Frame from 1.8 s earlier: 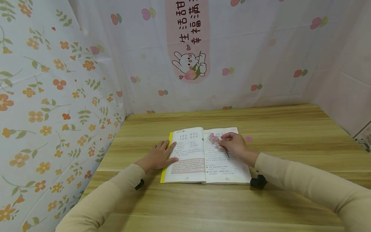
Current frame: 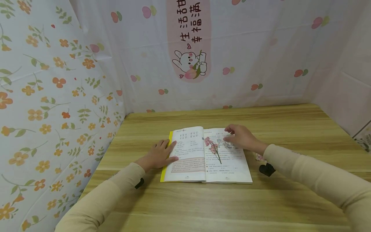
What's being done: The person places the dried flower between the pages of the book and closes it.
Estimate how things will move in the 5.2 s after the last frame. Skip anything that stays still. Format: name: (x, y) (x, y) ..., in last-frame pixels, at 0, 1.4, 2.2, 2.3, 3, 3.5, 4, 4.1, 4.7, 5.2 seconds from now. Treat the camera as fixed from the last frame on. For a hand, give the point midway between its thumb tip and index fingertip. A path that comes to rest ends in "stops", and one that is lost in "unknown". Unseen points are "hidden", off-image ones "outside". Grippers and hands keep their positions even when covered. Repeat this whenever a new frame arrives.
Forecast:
right hand: (227, 136) (232, 133) (234, 118) (237, 116) (223, 136) (206, 145) (198, 159) (198, 160) (195, 162) (191, 166)

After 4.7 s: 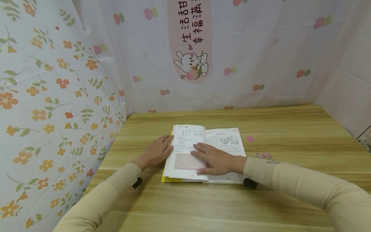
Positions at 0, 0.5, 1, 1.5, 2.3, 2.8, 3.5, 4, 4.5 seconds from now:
bushy pink dried flower sprig: (265, 157) (265, 157) (265, 157) (265, 157) (265, 157) (265, 157) (271, 160) stops
left hand: (175, 142) (182, 147) (182, 151) stops
right hand: (196, 163) (192, 167) (191, 168) (197, 159) (243, 149) (272, 151) (278, 162) stops

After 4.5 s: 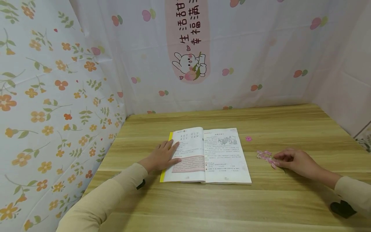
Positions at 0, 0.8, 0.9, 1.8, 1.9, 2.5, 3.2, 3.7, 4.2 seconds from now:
bushy pink dried flower sprig: (268, 159) (269, 157) (270, 158) (270, 157) (270, 157) (271, 152) (253, 139) (225, 140) (216, 145)
right hand: (278, 162) (278, 161) (278, 161) (278, 163) (279, 163) (278, 156) (259, 142) (231, 143) (220, 146)

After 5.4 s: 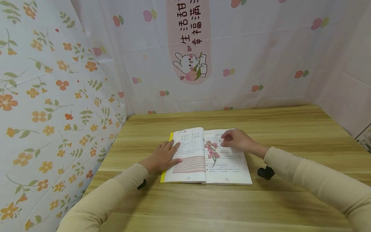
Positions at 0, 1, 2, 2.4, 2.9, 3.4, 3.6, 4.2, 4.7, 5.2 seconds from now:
right hand: (224, 142) (231, 133) (231, 119) (227, 114) (201, 147) (195, 159) unknown

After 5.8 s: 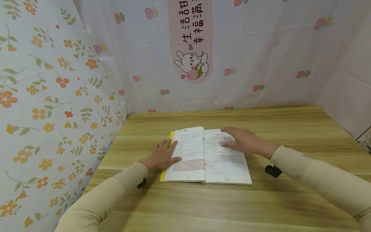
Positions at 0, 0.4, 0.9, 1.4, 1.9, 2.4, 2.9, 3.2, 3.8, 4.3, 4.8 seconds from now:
small round pink dried blossom: (250, 139) (250, 139) (250, 139) (250, 138) (250, 138) (250, 139) (239, 135) (227, 137) (212, 143) (210, 147) (211, 148)
right hand: (224, 138) (251, 129) (253, 136) (251, 138) (251, 139) (253, 139) (242, 135) (229, 137) (214, 143) (211, 146) (215, 146)

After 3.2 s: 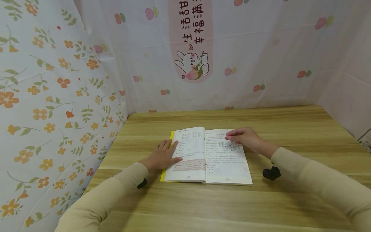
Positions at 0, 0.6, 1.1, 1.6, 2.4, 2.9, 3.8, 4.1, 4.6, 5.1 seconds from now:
small round pink dried blossom: (227, 137) (213, 144) (210, 148) stops
left hand: (182, 150) (182, 150) (182, 150) (182, 150) (182, 150) (182, 150) (182, 149) (182, 146) (180, 136) (187, 129)
right hand: (230, 137) (214, 143) (212, 146) (215, 146) (236, 147) (245, 159) (245, 163) stops

